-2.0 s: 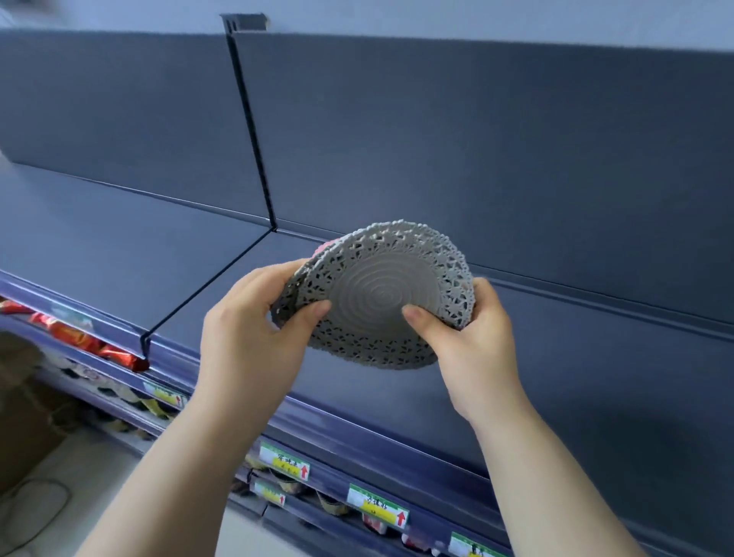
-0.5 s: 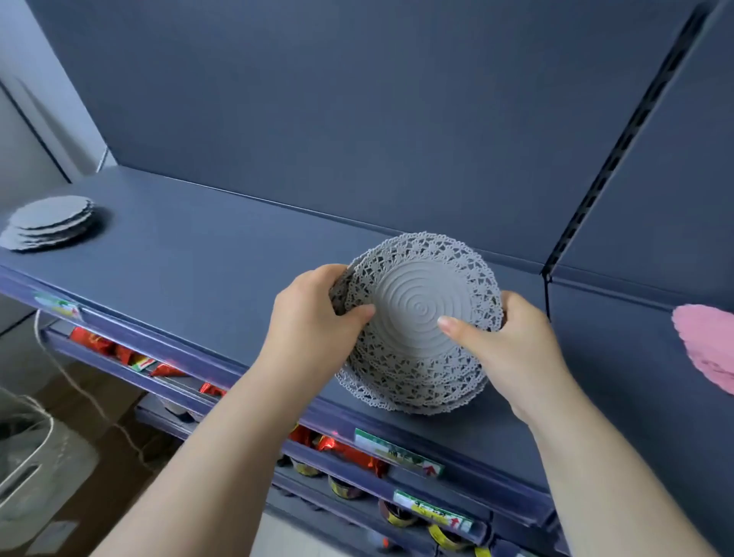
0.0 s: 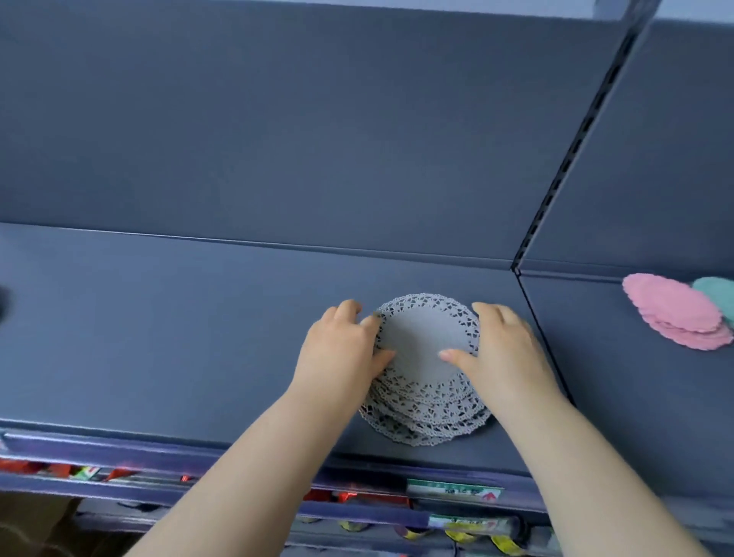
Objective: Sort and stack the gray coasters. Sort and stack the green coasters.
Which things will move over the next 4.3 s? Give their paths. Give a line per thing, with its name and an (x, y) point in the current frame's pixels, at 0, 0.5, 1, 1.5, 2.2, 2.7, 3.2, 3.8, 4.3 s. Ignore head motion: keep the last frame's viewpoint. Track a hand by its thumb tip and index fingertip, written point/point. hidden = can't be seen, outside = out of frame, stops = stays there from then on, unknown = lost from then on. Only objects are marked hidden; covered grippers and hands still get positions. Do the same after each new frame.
stack of large gray lace-edged coasters: (424, 365) (415, 342) stops
stack of green scalloped coasters: (717, 295) (717, 295) (717, 295) (717, 295) (717, 295) (717, 295) (733, 314) outside outside
left hand: (389, 351)/(375, 321) (425, 409)/(427, 394) outside outside outside outside outside outside outside
right hand: (441, 344)/(475, 300) (444, 415)/(464, 369) outside outside outside outside outside outside outside

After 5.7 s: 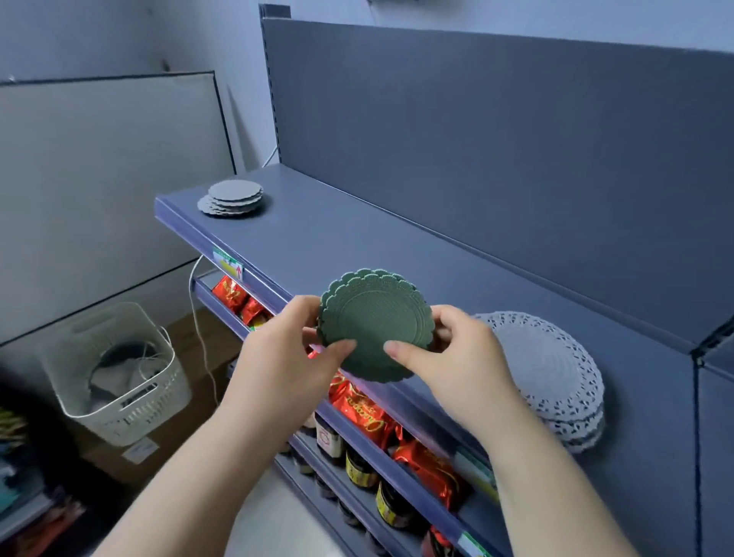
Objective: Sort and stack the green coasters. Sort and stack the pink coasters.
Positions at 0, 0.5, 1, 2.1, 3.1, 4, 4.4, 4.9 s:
stack of green scalloped coasters: (375, 325) (336, 235) (292, 207) (272, 217) hidden hidden hidden hidden
left hand: (354, 342)/(345, 317) (319, 241)/(317, 215) (283, 201)/(289, 186) (260, 229)/(269, 217) outside outside outside outside
right hand: (386, 345)/(400, 327) (338, 244)/(353, 237) (286, 208)/(303, 215) (275, 220)/(305, 229) outside outside outside outside

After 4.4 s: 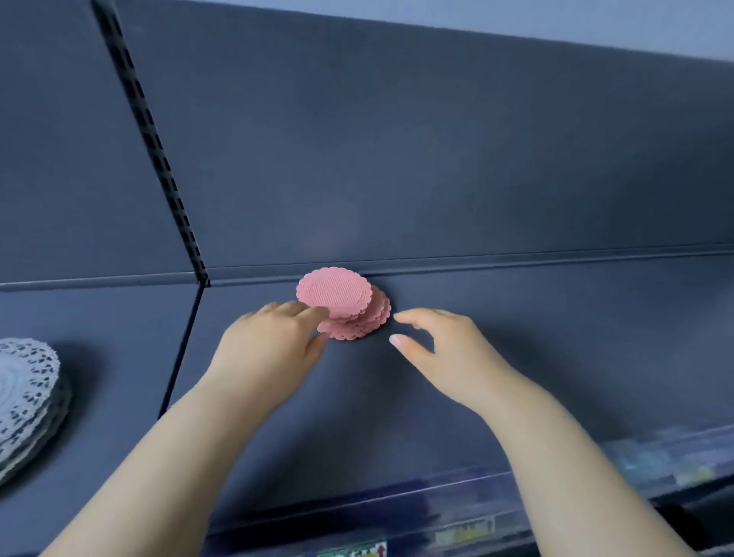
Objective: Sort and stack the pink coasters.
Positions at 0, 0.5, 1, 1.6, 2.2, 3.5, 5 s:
stack of pink scalloped coasters: (343, 301) (351, 298) (349, 297) (341, 289) (413, 283) hidden outside
left hand: (321, 336)/(324, 315) (342, 288)/(330, 287) (344, 290)/(324, 279) (344, 298)/(291, 250) (405, 301)/(385, 290) unknown
right hand: (394, 334)/(391, 310) (369, 281)/(404, 273) (352, 301)/(368, 293) (350, 302)/(358, 288) (434, 299)/(439, 270) unknown

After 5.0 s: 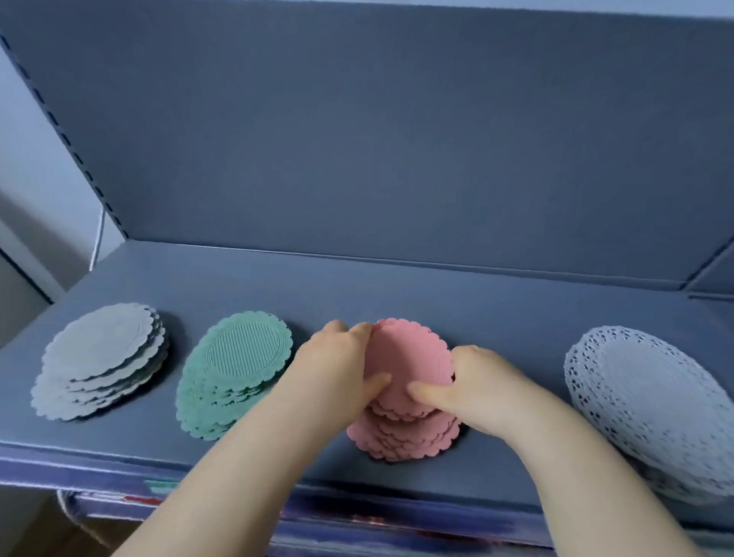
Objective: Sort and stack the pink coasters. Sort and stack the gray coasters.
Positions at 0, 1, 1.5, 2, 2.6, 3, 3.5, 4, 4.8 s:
stack of small gray scalloped coasters: (100, 358) (100, 358) (100, 358) (94, 356) (78, 353) (39, 350) (5, 321) (28, 318) (26, 325)
left hand: (391, 368)/(376, 318) (244, 377)/(257, 364) (94, 313)/(121, 288) (115, 329)/(132, 288) (103, 337)/(81, 331) (72, 338)/(71, 306) (49, 341)/(35, 271) (74, 339)/(64, 275) (72, 335)/(56, 279)
right hand: (406, 383)/(446, 389) (266, 401)/(276, 345) (99, 337)/(132, 293) (83, 366)/(152, 346) (71, 367)/(133, 324) (51, 372)/(98, 320) (73, 340)/(74, 285) (70, 354)/(90, 275) (86, 346)/(106, 282)

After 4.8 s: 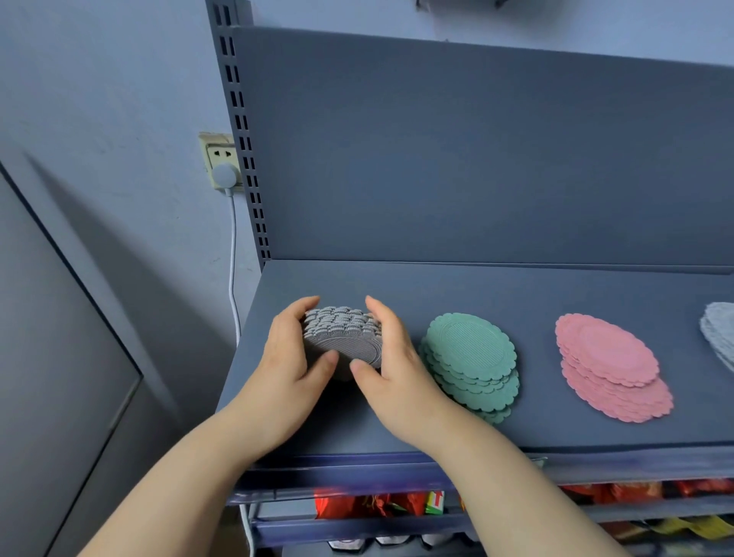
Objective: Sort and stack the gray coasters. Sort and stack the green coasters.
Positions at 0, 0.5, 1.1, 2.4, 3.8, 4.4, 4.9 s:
stack of green scalloped coasters: (470, 362) (470, 362) (470, 362) (467, 356) (502, 293) (486, 325) (485, 326)
stack of small gray scalloped coasters: (342, 336) (331, 359) (334, 360) (325, 361) stops
left hand: (330, 349)/(316, 295) (324, 344)/(314, 318) (310, 343)/(323, 326) (465, 342)/(425, 304) (510, 311)/(471, 260) (473, 337)/(470, 277) (476, 338)/(478, 290)
right hand: (352, 357)/(360, 294) (346, 348)/(340, 332) (367, 337)/(376, 309) (475, 371)/(480, 328) (508, 313)/(531, 265) (496, 333)/(487, 278) (491, 333)/(493, 285)

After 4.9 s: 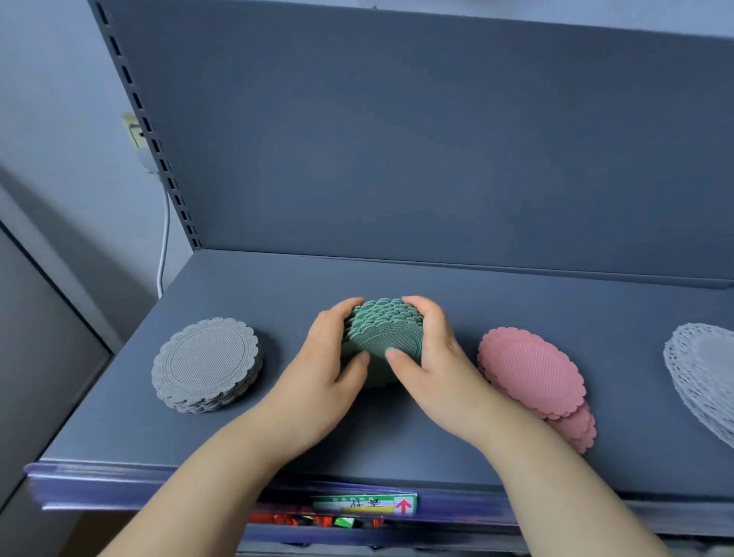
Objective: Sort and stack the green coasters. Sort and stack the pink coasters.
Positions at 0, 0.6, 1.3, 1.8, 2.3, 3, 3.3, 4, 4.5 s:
stack of green scalloped coasters: (383, 338) (377, 373) (378, 374) (367, 373) stops
stack of pink scalloped coasters: (536, 382) (536, 382) (536, 382) (536, 389) (536, 382) (551, 376) (595, 342) (573, 379) (567, 378)
left hand: (365, 351)/(369, 299) (362, 357)/(358, 317) (368, 340)/(369, 333) (532, 382)/(493, 377) (508, 411)/(487, 369) (545, 380)/(488, 311) (570, 367)/(564, 303) (566, 407)/(530, 319) (551, 390)/(538, 335)
right hand: (387, 346)/(399, 292) (377, 359)/(380, 334) (415, 350)/(425, 320) (540, 384)/(539, 331) (548, 402)/(542, 354) (552, 396)/(558, 327) (585, 373)/(622, 306) (587, 400)/(579, 326) (577, 394)/(571, 337)

